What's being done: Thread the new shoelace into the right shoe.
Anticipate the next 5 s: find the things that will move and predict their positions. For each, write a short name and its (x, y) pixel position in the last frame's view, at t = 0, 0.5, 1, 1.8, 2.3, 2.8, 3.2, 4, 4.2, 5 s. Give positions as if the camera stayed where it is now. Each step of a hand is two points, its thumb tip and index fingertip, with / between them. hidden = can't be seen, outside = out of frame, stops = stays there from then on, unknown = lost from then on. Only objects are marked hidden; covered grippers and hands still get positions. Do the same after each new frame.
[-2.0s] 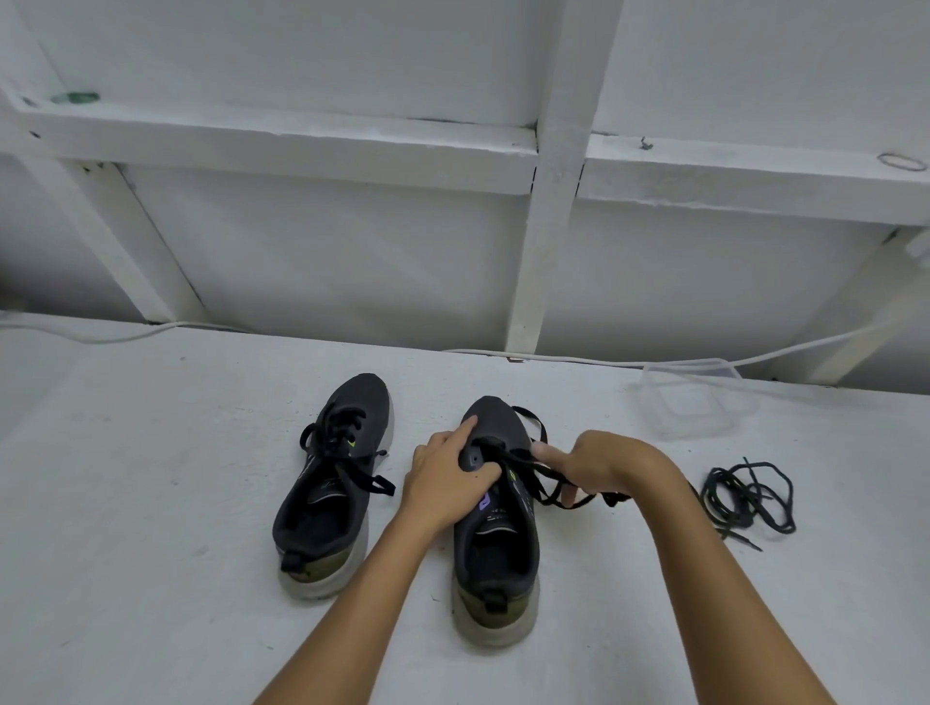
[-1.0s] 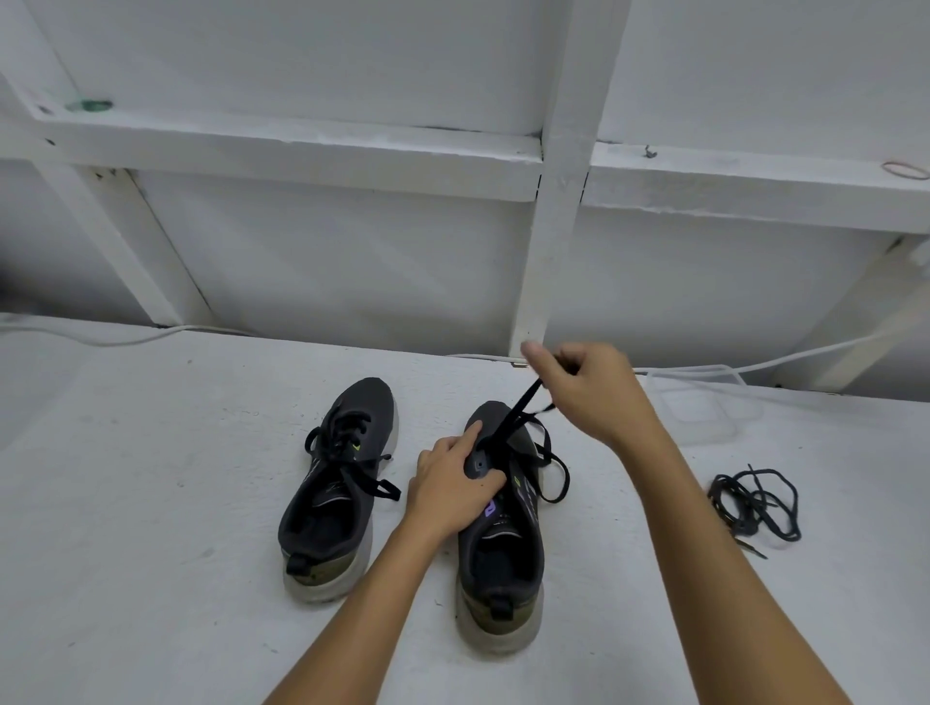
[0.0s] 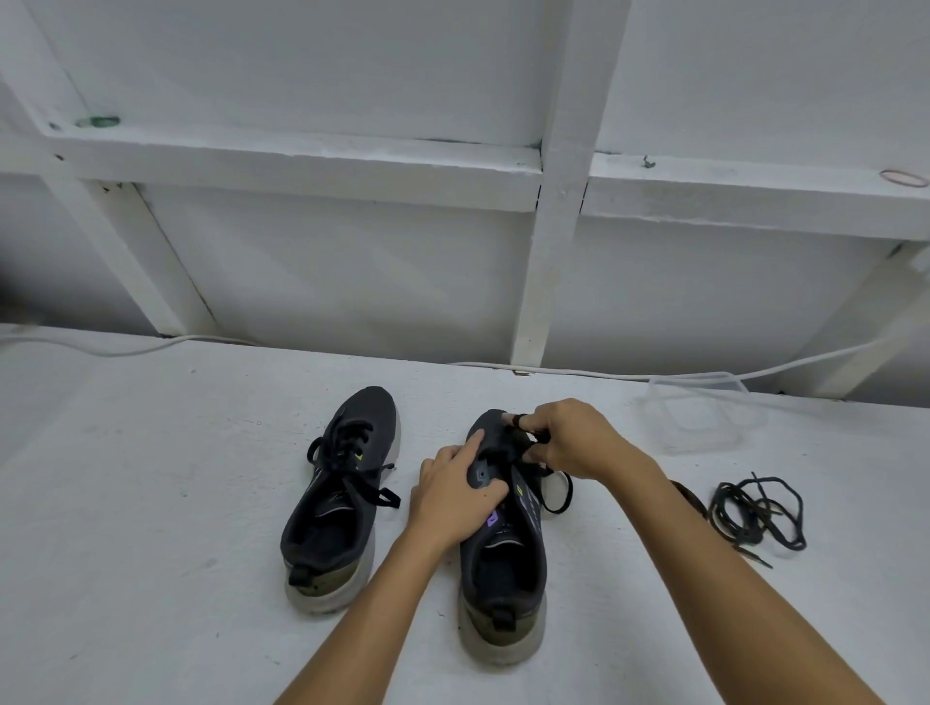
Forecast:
flat black shoelace: (535, 451) (523, 419) (545, 329) (524, 432) (526, 420) (557, 436) (576, 446) (567, 435) (544, 440) (591, 451)
left hand: (497, 478)/(478, 423) (497, 477)/(479, 426) (500, 479)/(478, 427) (499, 479)/(478, 428) (500, 479)/(480, 427) (502, 450)/(505, 440) (480, 435)/(489, 444) (496, 442)/(509, 437) (469, 440)/(463, 452) (456, 409)/(455, 437)
right hand: (523, 452)/(505, 424) (524, 407)/(531, 413) (571, 277)/(568, 296) (528, 438)/(527, 444) (512, 423)/(541, 444) (568, 425)/(599, 433) (506, 478)/(515, 485) (530, 433)/(513, 435) (566, 436)/(553, 440) (450, 444)/(437, 439)

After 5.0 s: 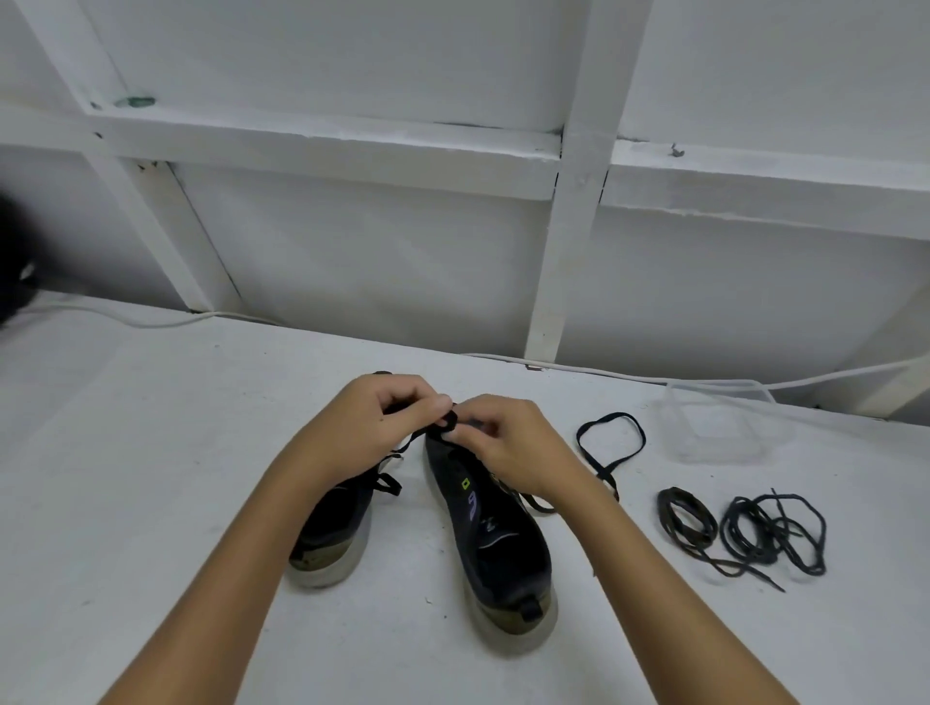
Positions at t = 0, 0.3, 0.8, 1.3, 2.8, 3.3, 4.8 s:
flat black shoelace: (589, 451) (542, 477) (542, 489) (530, 429) (571, 437) (566, 435) (577, 435)
left hand: (450, 397)/(447, 425) (432, 389)/(432, 410) (433, 428)/(432, 445) (428, 480)/(427, 506) (441, 474)/(447, 474) (453, 460)/(453, 457) (476, 468)/(470, 456)
right hand: (446, 433)/(434, 427) (443, 429)/(426, 411) (472, 432)/(455, 386) (565, 368)/(554, 372) (463, 464)/(468, 484) (479, 466)/(468, 474) (479, 462)/(474, 468)

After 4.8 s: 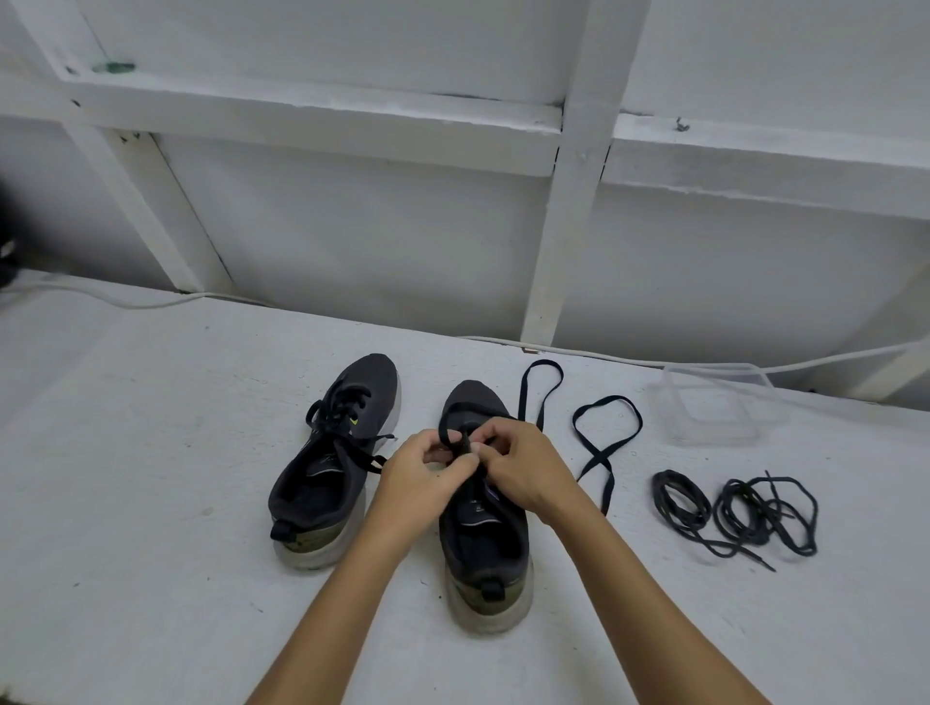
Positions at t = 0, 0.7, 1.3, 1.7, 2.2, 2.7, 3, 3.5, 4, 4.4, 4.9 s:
flat black shoelace: (574, 417) (576, 417) (533, 422) (574, 422) (569, 421) (536, 429) (568, 419) (565, 417) (574, 371) (571, 421) (529, 411)
left hand: (472, 451)/(466, 438) (469, 447)/(465, 452) (414, 417)/(420, 397) (482, 466)/(454, 422) (479, 467)/(436, 427) (475, 467)/(451, 429) (481, 454)/(463, 424) (478, 449)/(473, 430) (474, 450)/(477, 449) stops
right hand: (475, 445)/(470, 450) (484, 452)/(484, 463) (478, 456)/(485, 463) (508, 426)/(496, 440) (490, 451)/(495, 460) (535, 420)/(519, 427) (477, 443)/(488, 429) (491, 423)/(484, 429) (596, 320)/(590, 329) (484, 443)/(484, 431) (520, 405)/(531, 425)

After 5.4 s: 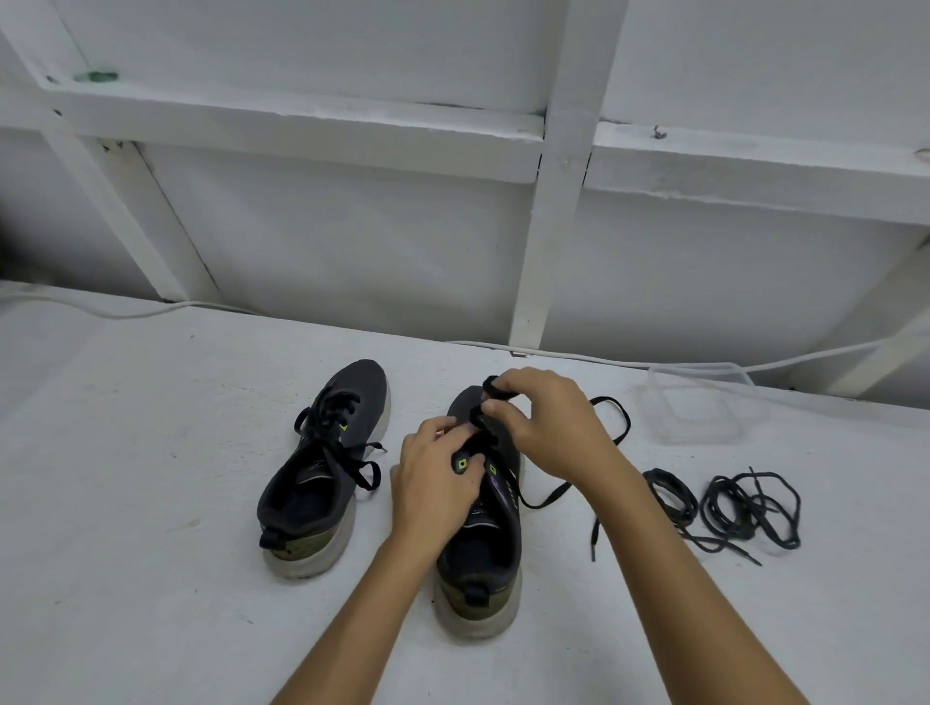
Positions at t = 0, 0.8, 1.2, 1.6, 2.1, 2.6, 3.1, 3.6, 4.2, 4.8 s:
flat black shoelace: (509, 410) (520, 434) (523, 427) (524, 430) (496, 402) (486, 397) (493, 398) (499, 399) stops
left hand: (480, 453)/(480, 422) (514, 441)/(521, 427) (483, 437)/(516, 391) (481, 417)/(492, 400) (391, 376)/(391, 368) (382, 369)/(386, 377) (476, 394)/(472, 397) (470, 440)/(472, 452) (471, 446)/(477, 437) (482, 446)/(491, 434)
right hand: (488, 402)/(486, 396) (529, 420)/(524, 422) (533, 427)/(530, 449) (531, 416)/(528, 441) (537, 413)/(537, 440) (546, 410)/(540, 440) (533, 420)/(522, 439) (514, 432)/(505, 435) (496, 434)/(489, 434) (508, 441)/(497, 436)

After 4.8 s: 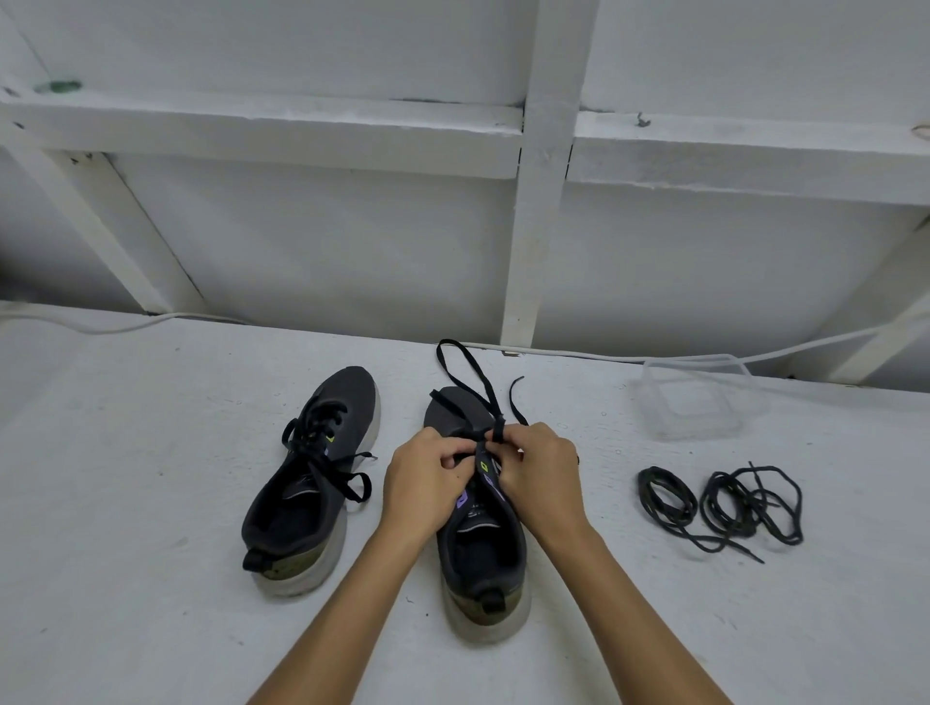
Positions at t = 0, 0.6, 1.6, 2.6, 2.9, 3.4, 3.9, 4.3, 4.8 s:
black sneaker with olive heel: (480, 515) (474, 514) (478, 511) (475, 513) (472, 513) (470, 513) (468, 511) stops
flat black shoelace: (491, 410) (530, 423) (522, 426) (513, 438) (518, 431) (514, 439) (493, 442) (461, 438) (441, 413)
left hand: (473, 452)/(483, 439) (465, 453)/(471, 459) (460, 443)/(459, 450) (403, 404)/(403, 431) (454, 448)/(448, 463) (454, 455)/(452, 456) (420, 406)/(407, 434) (414, 389)/(413, 409) (389, 351)/(399, 372)
right hand: (499, 446)/(488, 441) (616, 369)/(604, 383) (517, 474)/(507, 488) (505, 470)/(486, 485) (498, 473)/(476, 476) (505, 467)/(497, 524) (504, 475)/(483, 495) (502, 472)/(492, 504) (503, 470)/(501, 519)

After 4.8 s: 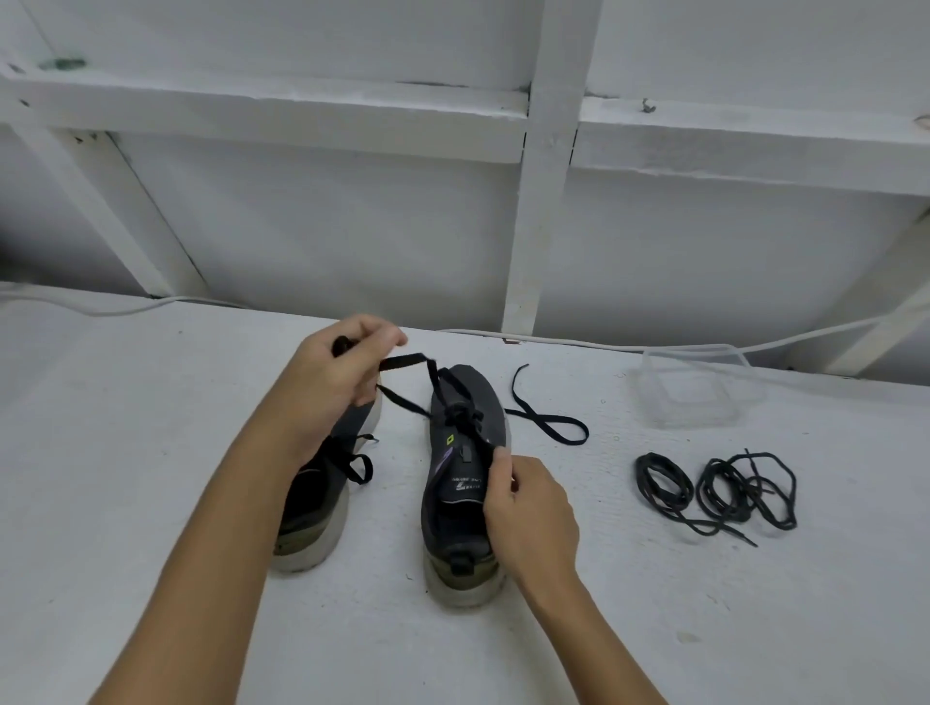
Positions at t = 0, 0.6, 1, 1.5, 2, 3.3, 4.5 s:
flat black shoelace: (443, 392) (470, 345) (523, 387) (481, 361) (491, 374) (463, 394) (480, 386)
left hand: (392, 330)/(402, 351) (450, 281)/(449, 267) (486, 408)/(467, 405) (480, 341)/(491, 343) (459, 387)/(476, 385) (401, 392)/(405, 415) (416, 401)/(423, 414)
right hand: (502, 451)/(500, 498) (514, 339)/(493, 363) (583, 366)/(548, 380) (452, 406)/(464, 412) (473, 377)/(478, 419) (499, 397)/(494, 344) (497, 378)/(521, 346)

